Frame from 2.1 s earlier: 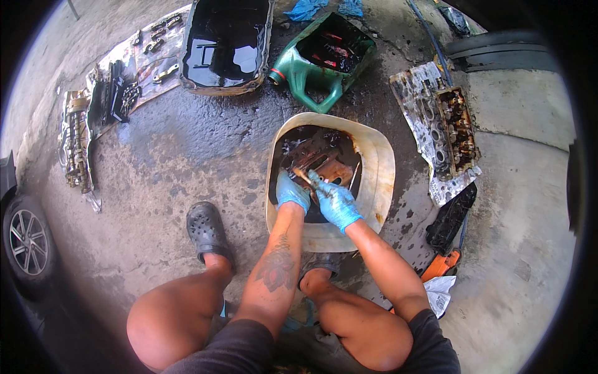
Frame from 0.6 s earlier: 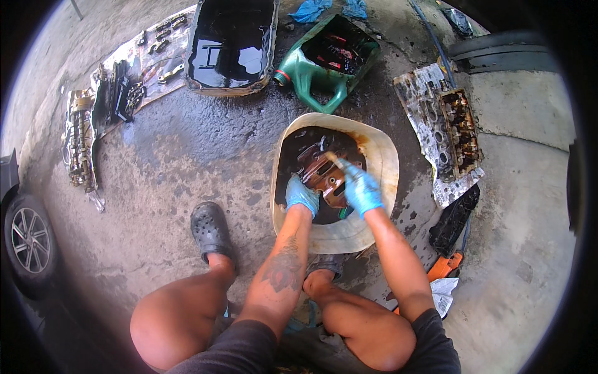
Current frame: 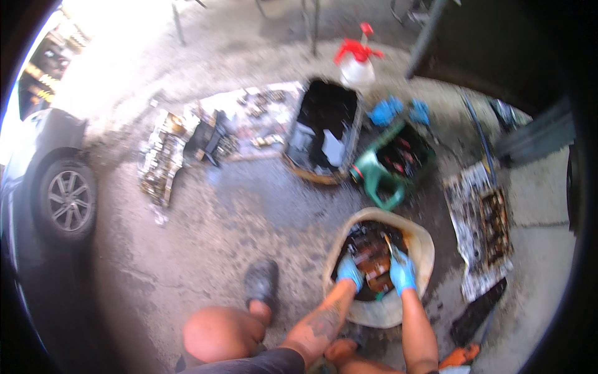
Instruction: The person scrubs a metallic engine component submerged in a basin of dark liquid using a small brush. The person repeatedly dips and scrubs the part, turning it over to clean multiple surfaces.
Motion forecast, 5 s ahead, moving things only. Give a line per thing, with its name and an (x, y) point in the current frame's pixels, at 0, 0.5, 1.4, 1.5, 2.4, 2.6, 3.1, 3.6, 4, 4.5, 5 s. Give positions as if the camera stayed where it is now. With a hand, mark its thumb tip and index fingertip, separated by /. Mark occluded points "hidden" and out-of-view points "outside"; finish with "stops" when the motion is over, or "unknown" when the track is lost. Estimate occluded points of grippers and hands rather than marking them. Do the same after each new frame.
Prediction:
brown slotted metal engine plate: (373, 267) (380, 261) (376, 258) (375, 260) (374, 261) (374, 258) (376, 262) (376, 263) (379, 261) (382, 261) (392, 256)
small scrubbing brush: (391, 247) (395, 248) (394, 247) (392, 244) (390, 249) (390, 246) (394, 249) (381, 258) (378, 255) (375, 260) (377, 269)
left hand: (351, 254)/(357, 248) (357, 250)/(367, 245) (356, 248)/(367, 248) (354, 242)/(365, 244) (358, 251)/(364, 254) (360, 248)/(367, 252) (356, 249)/(364, 255) (355, 251)/(364, 255) (354, 255)/(365, 257) (354, 249)/(366, 254) (361, 249)/(370, 256)
right hand: (393, 255)/(393, 249) (394, 256)/(393, 252) (394, 256)/(393, 257) (392, 256)/(391, 256) (391, 260)/(389, 255) (392, 259)/(391, 255) (393, 261)/(392, 257) (388, 266)/(386, 266) (387, 264)/(384, 265) (379, 270)/(379, 265) (381, 274)/(379, 271)

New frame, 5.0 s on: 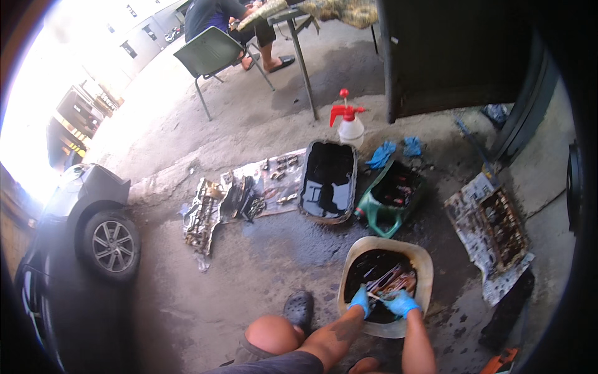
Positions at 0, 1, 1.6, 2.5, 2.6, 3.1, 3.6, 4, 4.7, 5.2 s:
brown slotted metal engine plate: (392, 285) (382, 286) (361, 275) (392, 284) (375, 283) (382, 283) (381, 285) stops
small scrubbing brush: (377, 297) (412, 256) (391, 258) (408, 264) (389, 266) (396, 268) (389, 266) (394, 267) stops
left hand: (362, 284)/(371, 289) (366, 262)/(366, 265) (345, 278)/(341, 277) (380, 294)/(375, 295) (363, 294)/(359, 295) (371, 293)/(363, 294) (370, 294)/(360, 292) (372, 291)/(361, 288) (363, 284)/(365, 288) (362, 283)/(363, 286)
right hand: (382, 300)/(380, 299) (411, 275)/(415, 264) (396, 278)/(393, 266) (417, 276)/(413, 269) (399, 278)/(395, 270) (406, 280)/(401, 269) (401, 281)/(394, 268) (406, 281)/(399, 269) stops

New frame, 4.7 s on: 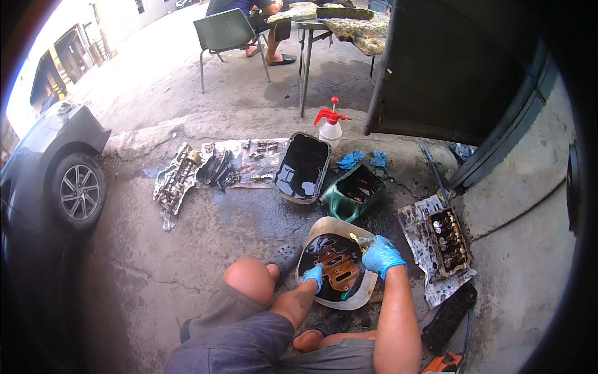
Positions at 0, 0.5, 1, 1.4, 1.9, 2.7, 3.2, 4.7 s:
brown slotted metal engine plate: (339, 271) (338, 271) (324, 266) (340, 272) (341, 271) (339, 269) (346, 265) (336, 278)
small scrubbing brush: (357, 240) (356, 240) (342, 237) (356, 241) (355, 240) (353, 241) (364, 241) (333, 268)
left hand: (321, 264)/(322, 269) (320, 263)/(321, 267) (302, 260)/(300, 266) (322, 262)/(325, 267) (322, 262)/(325, 268) (320, 260)/(323, 269) (324, 252)/(333, 264) (316, 273)/(325, 278)
right hand: (365, 254)/(360, 244) (364, 256)/(358, 244) (351, 252)/(345, 243) (363, 255)/(358, 246) (365, 253)/(359, 243) (362, 256)/(356, 246) (377, 254)/(373, 248) (338, 276)/(337, 275)

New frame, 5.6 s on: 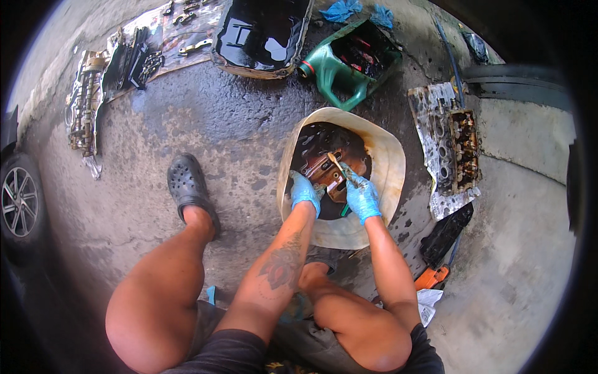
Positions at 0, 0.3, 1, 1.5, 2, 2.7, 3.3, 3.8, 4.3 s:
brown slotted metal engine plate: (328, 176) (328, 175) (333, 176) (332, 172) (335, 173) (332, 187) (322, 189) (322, 187) (317, 191)
small scrubbing brush: (338, 165) (340, 163) (345, 161) (346, 154) (320, 169) (330, 169) (329, 168) (315, 180) (325, 172)
left hand: (290, 169)/(307, 170) (288, 170)/(306, 170) (299, 170)/(311, 172) (303, 166)/(314, 169) (311, 177)/(315, 176) (306, 193)/(308, 196) (300, 195)/(297, 195) (298, 197)/(292, 196) (297, 203)/(291, 198)
right hand: (342, 185)/(340, 180) (344, 181)/(343, 174) (349, 177)/(349, 172) (347, 173)/(348, 168) (338, 182)/(333, 172) (340, 183)/(336, 175) (339, 183)/(335, 175) (329, 194)/(326, 184) (336, 194)/(335, 178)

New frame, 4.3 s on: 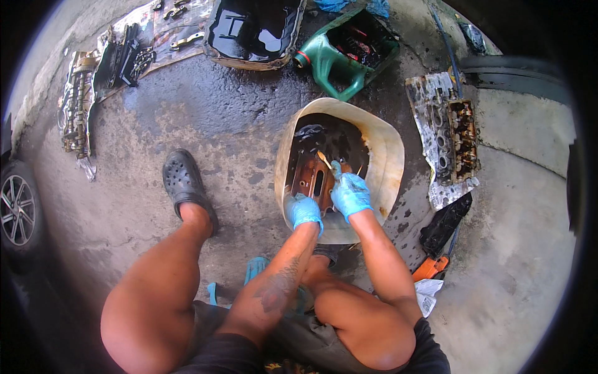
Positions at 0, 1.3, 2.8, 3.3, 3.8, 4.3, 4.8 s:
small scrubbing brush: (327, 164) (316, 182) (307, 209) (304, 206) (310, 189) stops
left hand: (299, 195)/(293, 191) (294, 196)/(287, 192) (279, 190)/(292, 187) (278, 191)/(293, 187) (277, 188)/(293, 181) stops
right hand: (338, 186)/(337, 170) (334, 192)/(331, 173) (316, 216)/(303, 198) (323, 215)/(308, 201) (326, 204)/(320, 199) (326, 202)/(322, 195) (324, 196)/(318, 192)

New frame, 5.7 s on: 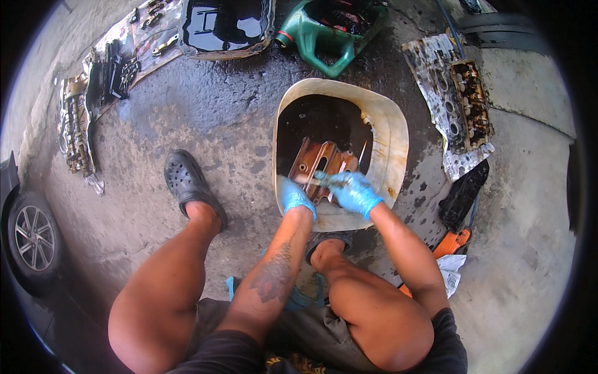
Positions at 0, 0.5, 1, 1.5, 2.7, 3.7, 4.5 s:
brown slotted metal engine plate: (322, 170) (325, 172) (324, 173) (322, 167) (339, 166) (334, 164) (335, 163)
small scrubbing brush: (312, 181) (332, 157) (326, 156) (308, 166) (349, 138) (342, 149) (320, 151)
left hand: (275, 172)/(291, 164) (278, 173)/(294, 167) (283, 173)/(296, 165) (280, 172)/(295, 164) (320, 175)/(327, 186) (329, 178)/(311, 170) (324, 177)/(306, 161)
right hand: (333, 179)/(327, 176) (340, 172)/(335, 168) (339, 168)/(333, 160) (331, 167)/(324, 161) (354, 159)/(357, 152) (344, 172)/(346, 146) (331, 178)/(327, 149)

